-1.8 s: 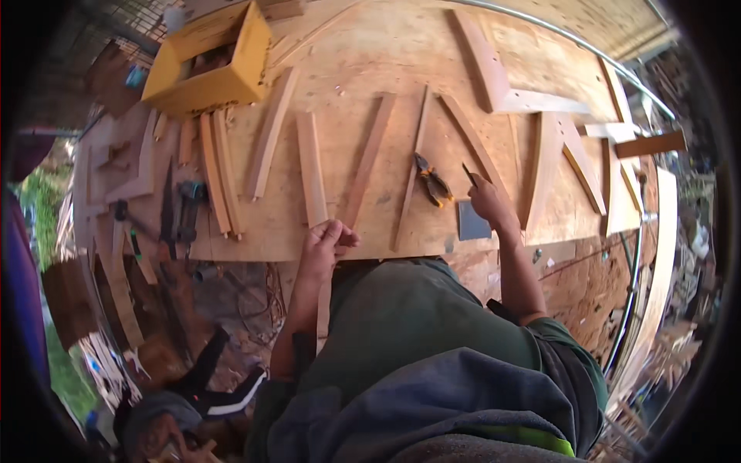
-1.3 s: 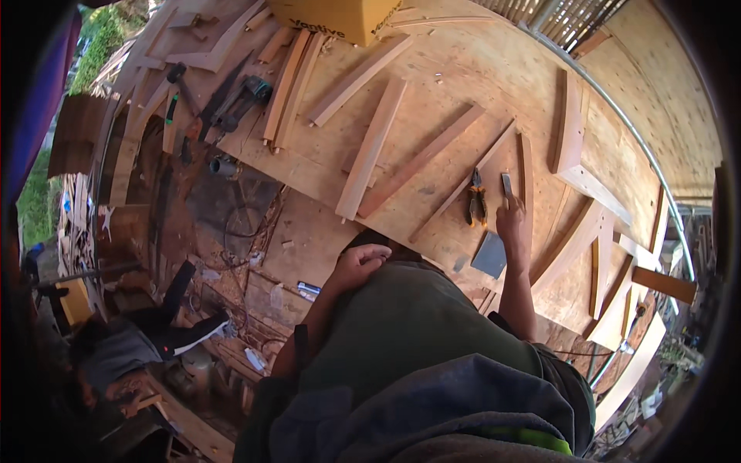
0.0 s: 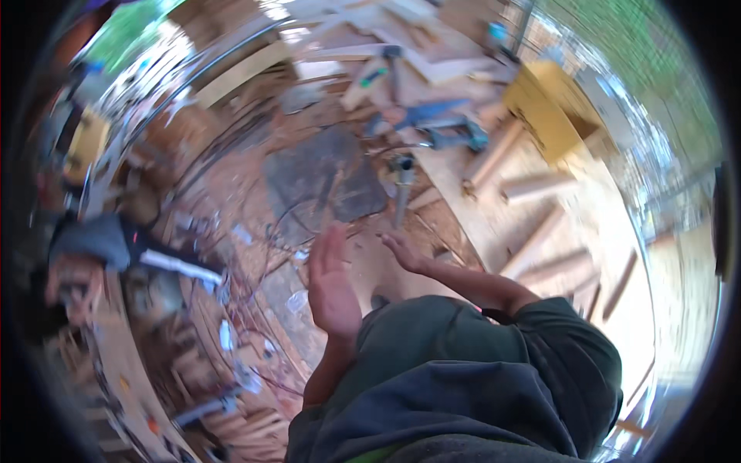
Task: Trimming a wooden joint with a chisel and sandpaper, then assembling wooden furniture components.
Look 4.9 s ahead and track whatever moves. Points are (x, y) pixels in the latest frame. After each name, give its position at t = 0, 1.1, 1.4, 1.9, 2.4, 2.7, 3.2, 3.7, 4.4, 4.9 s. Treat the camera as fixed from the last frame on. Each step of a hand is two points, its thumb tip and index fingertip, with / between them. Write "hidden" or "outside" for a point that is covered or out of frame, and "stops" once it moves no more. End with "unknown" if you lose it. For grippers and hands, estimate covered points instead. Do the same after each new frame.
orange-handled chisel: hidden (578, 329) (578, 329) (578, 329) (578, 329) (577, 327) (601, 325) (634, 337) (649, 323) (656, 318)
tapered wooden leg with dowel end: (551, 270) (538, 235) (535, 244) (567, 231) (607, 257) (616, 291) (633, 297) (631, 289) stops
left hand: (311, 272)/(325, 232) (515, 205)/(520, 221) (534, 209)/(526, 223) (591, 224)/(583, 222) (591, 256)/(601, 244) (581, 289)/(597, 271) (600, 305)/(611, 280) (600, 302)/(617, 288) (601, 309)/(616, 301) (602, 304)/(613, 299)
right hand: (381, 241)/(376, 232) (494, 258)/(526, 257) (504, 264)/(536, 265) (508, 295)/(522, 296) (514, 309)/(532, 294) (557, 333)/(568, 332) (601, 336)/(597, 335) (621, 349)/(622, 341) (634, 335)/(633, 315) (644, 335)/(642, 318)

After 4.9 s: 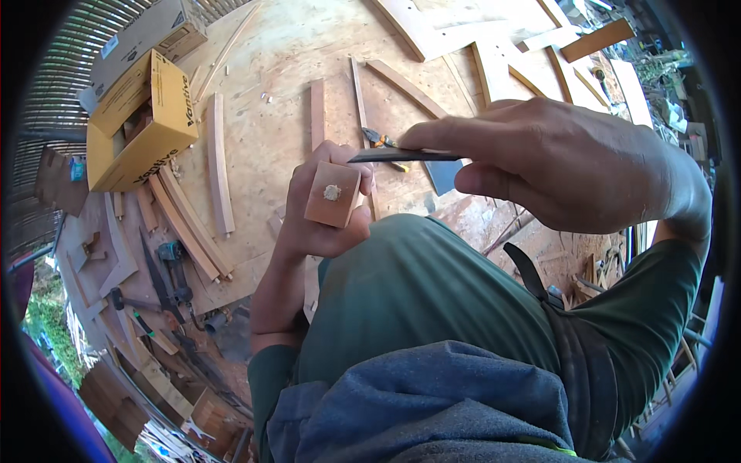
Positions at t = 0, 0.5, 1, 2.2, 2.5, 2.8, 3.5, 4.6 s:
orange-handled chisel: (446, 155) (409, 171) (411, 181) (359, 168) (363, 166) (361, 156) (387, 168) (435, 121)
tapered wooden leg with dowel end: (337, 194) (327, 199) (315, 208) (303, 183) (304, 177) (307, 171) (319, 162) (335, 164)
left hand: (360, 211)/(361, 177) (353, 215)/(360, 186) (360, 221)/(347, 185) (331, 180)/(318, 155) (327, 182)/(327, 158) (327, 174)/(325, 153) (357, 157)/(333, 132) (358, 164)/(346, 144)
right hand: (473, 177)/(428, 152) (463, 183)/(374, 170) (452, 212)/(362, 184) (402, 193)/(335, 158) (400, 190)/(336, 154) (395, 177)/(335, 144) (412, 182)/(363, 135) (443, 159)/(427, 94)

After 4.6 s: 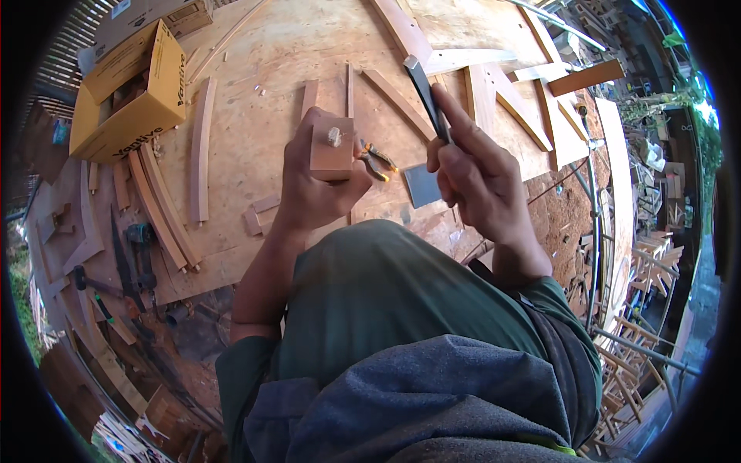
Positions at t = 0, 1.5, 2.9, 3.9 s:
orange-handled chisel: (439, 125) (443, 102) (387, 79) (373, 100)
tapered wooden leg with dowel end: (333, 156) (366, 166) (361, 172) (361, 172)
left hand: (352, 162)/(344, 140) (394, 175)/(375, 143) (318, 72)/outside (326, 74)/(352, 56)

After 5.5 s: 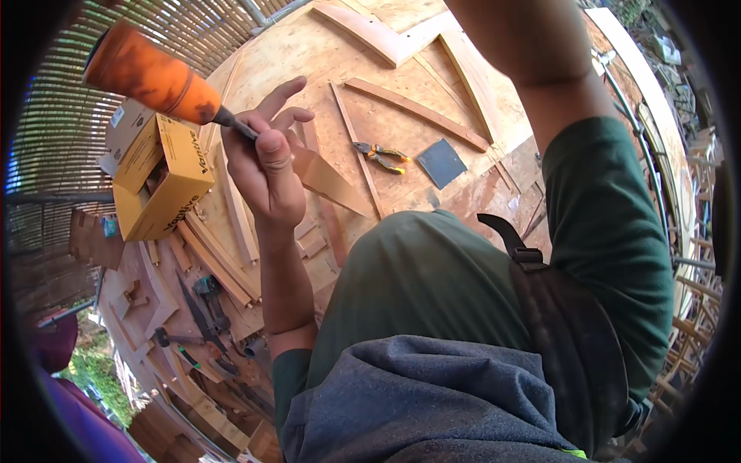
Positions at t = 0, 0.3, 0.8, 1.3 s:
orange-handled chisel: (220, 115) (228, 128) (312, 96) hidden
tapered wooden leg with dowel end: (324, 181) (325, 191) (336, 187) (339, 206)
left hand: (268, 132)/(266, 125) (337, 146)/(292, 122) (353, 186)/(329, 143) (312, 188)/(330, 151)
right hand: (140, 56)/outside (172, 122)/(195, 51) (189, 123)/(187, 70) (224, 99)/(225, 53)

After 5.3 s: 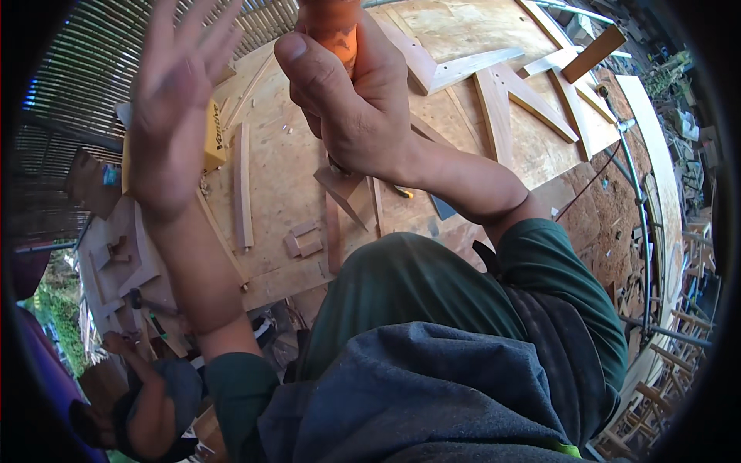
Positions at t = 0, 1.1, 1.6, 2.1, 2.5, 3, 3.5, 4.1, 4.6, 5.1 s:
orange-handled chisel: (337, 81) (332, 160) (332, 142) (351, 168) (365, 189) (467, 121) (451, 112) (434, 214) (424, 130) (518, 165)
tapered wooden leg with dowel end: (350, 197) (316, 219) (332, 225) (333, 213) (355, 227) (337, 241) (318, 234) (315, 209) (353, 201) (369, 259)
left hand: (127, 136)/(138, 39) (347, 219)/(313, 157) (353, 244)/(331, 165) (359, 225)/(335, 163) (382, 229)/(343, 154) (371, 249)/(353, 190) (346, 242)/(316, 210) (345, 223)/(323, 188) (375, 214)/(356, 175) (407, 276)/(376, 225)
right hand: (264, 64)/(261, 48) (318, 206)/(289, 170) (324, 171)/(296, 140) (338, 214)/(309, 168) (368, 217)/(310, 150) (442, 65)/(423, 78) (565, 87)/(485, 85) (435, 210)/(413, 190) (438, 147)/(411, 129) (554, 169)/(518, 141)

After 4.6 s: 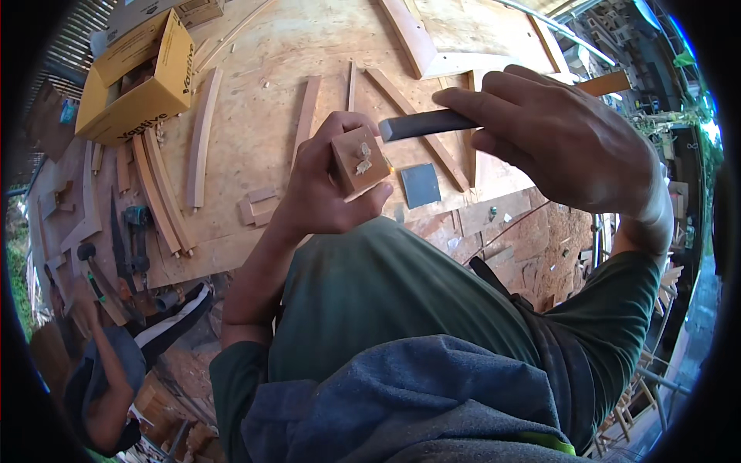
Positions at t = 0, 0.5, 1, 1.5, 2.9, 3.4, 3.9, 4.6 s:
orange-handled chisel: (475, 118) (538, 184) (609, 225) (474, 270) (484, 202) (475, 187) (466, 189) (467, 181)
tapered wooden leg with dowel end: (359, 164) (354, 233) (363, 264) (379, 265) (386, 232) (386, 226) stops
left hand: (376, 186)/(372, 138) (396, 261)/(380, 198) (394, 281)/(403, 251) (397, 283)/(404, 250) (409, 253)/(420, 212) (406, 251)/(418, 203) (411, 253)/(420, 207) (414, 257)/(428, 213)
right hand: (481, 139)/(463, 111) (568, 199)/(549, 163) (649, 264)/(654, 217) (643, 271)/(588, 239) (635, 142)/(553, 138) (614, 99)/(534, 117) (607, 116)/(518, 137) (601, 69)/(512, 94)

